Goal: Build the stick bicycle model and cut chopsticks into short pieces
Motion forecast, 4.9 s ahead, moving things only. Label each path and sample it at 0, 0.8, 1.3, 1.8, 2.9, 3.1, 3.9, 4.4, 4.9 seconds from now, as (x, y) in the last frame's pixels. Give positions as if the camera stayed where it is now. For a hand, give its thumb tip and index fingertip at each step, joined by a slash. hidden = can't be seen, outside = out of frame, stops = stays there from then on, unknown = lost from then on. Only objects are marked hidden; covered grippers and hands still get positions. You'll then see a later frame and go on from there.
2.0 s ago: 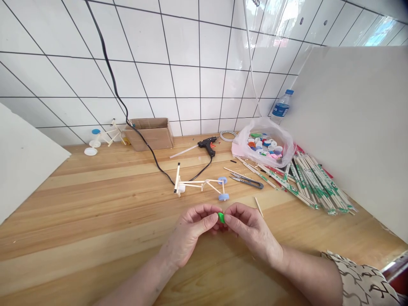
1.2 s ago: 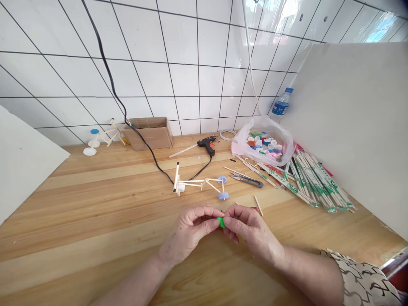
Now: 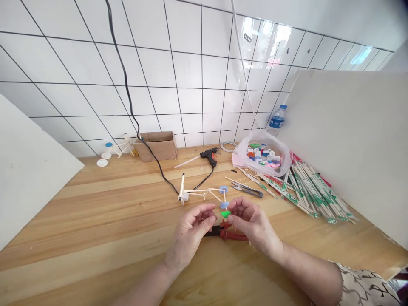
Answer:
green plastic seat piece: (226, 213) (210, 187) (209, 187) (209, 187) (207, 188) (207, 188) (205, 188) (207, 188) (209, 191)
stick bicycle model with blue wheels: (204, 193) (201, 191) (199, 191) (198, 191) (195, 191) (195, 191) (192, 191) (196, 190) (199, 190)
left hand: (216, 219)/(216, 208) (211, 196)/(209, 192) (209, 189)/(209, 191) (209, 189)/(208, 192) (209, 188)/(209, 192) (208, 188)/(208, 193) (207, 188)/(207, 192) (207, 188)/(207, 191) (209, 191)/(209, 192)
right hand: (227, 217)/(230, 212) (212, 187)/(214, 186) (211, 187)/(214, 186) (210, 187)/(212, 184) (213, 190)/(208, 191) (214, 192)/(208, 191) (213, 195)/(205, 191) (216, 186)/(211, 186) (212, 189)/(210, 191)

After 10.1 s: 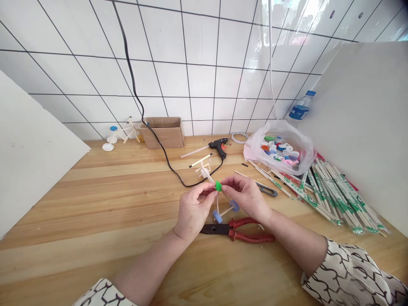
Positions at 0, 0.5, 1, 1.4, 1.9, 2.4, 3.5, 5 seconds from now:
left hand: (218, 192)/(219, 186) (218, 193)/(220, 188) (218, 193)/(220, 188) (218, 193)/(219, 188) (218, 194)/(219, 188) (218, 193)/(219, 188) (212, 187)/(214, 178) (221, 182)/(218, 181)
right hand: (220, 187)/(219, 186) (221, 187)/(217, 189) (222, 187)/(216, 188) (223, 186)/(220, 187) (222, 189)/(220, 190) (222, 188)/(218, 186) (225, 193)/(224, 198) (228, 189)/(223, 193)

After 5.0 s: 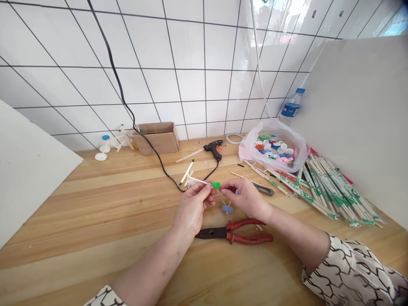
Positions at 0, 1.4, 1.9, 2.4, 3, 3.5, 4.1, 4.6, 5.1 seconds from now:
right hand: (223, 191)/(219, 196) (221, 184)/(223, 187) (218, 188)/(218, 184) (220, 188)/(216, 182) (220, 188)/(216, 184) (219, 187)/(218, 184) (220, 191)/(216, 188) stops

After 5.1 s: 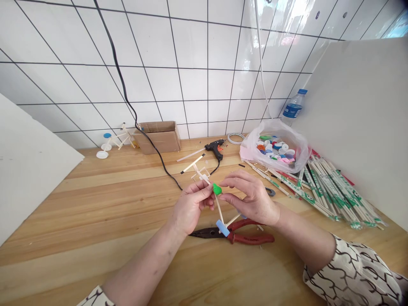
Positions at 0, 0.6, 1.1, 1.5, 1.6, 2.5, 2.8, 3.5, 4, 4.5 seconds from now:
right hand: (220, 196)/(218, 188) (220, 191)/(215, 185) (216, 192)/(218, 188) (217, 192)/(219, 188) (217, 191)/(219, 188) (222, 192)/(217, 188) (221, 193)/(217, 188) (227, 185)/(220, 180) (222, 195)/(212, 184) (220, 200)/(210, 190)

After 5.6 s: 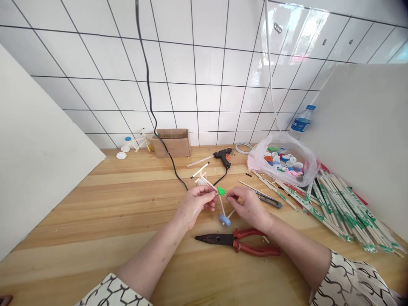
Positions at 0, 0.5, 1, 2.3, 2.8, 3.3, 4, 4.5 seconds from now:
green plastic seat piece: (221, 191) (221, 190) (221, 189) (148, 159) (152, 168) (157, 178) stops
stick bicycle model with blue wheels: (214, 190) (213, 190) (213, 188) (141, 165) (147, 173) (152, 183) stops
left hand: (219, 193)/(218, 195) (214, 200)/(212, 199) (214, 197)/(214, 195) (141, 158)/(143, 157) unknown
right hand: (228, 197)/(226, 202) (229, 195)/(225, 198) (229, 198)/(227, 197) (227, 196)/(228, 199) (228, 198)/(228, 202) (229, 200)/(230, 204) (240, 230)/(239, 237) (240, 231)/(239, 239)

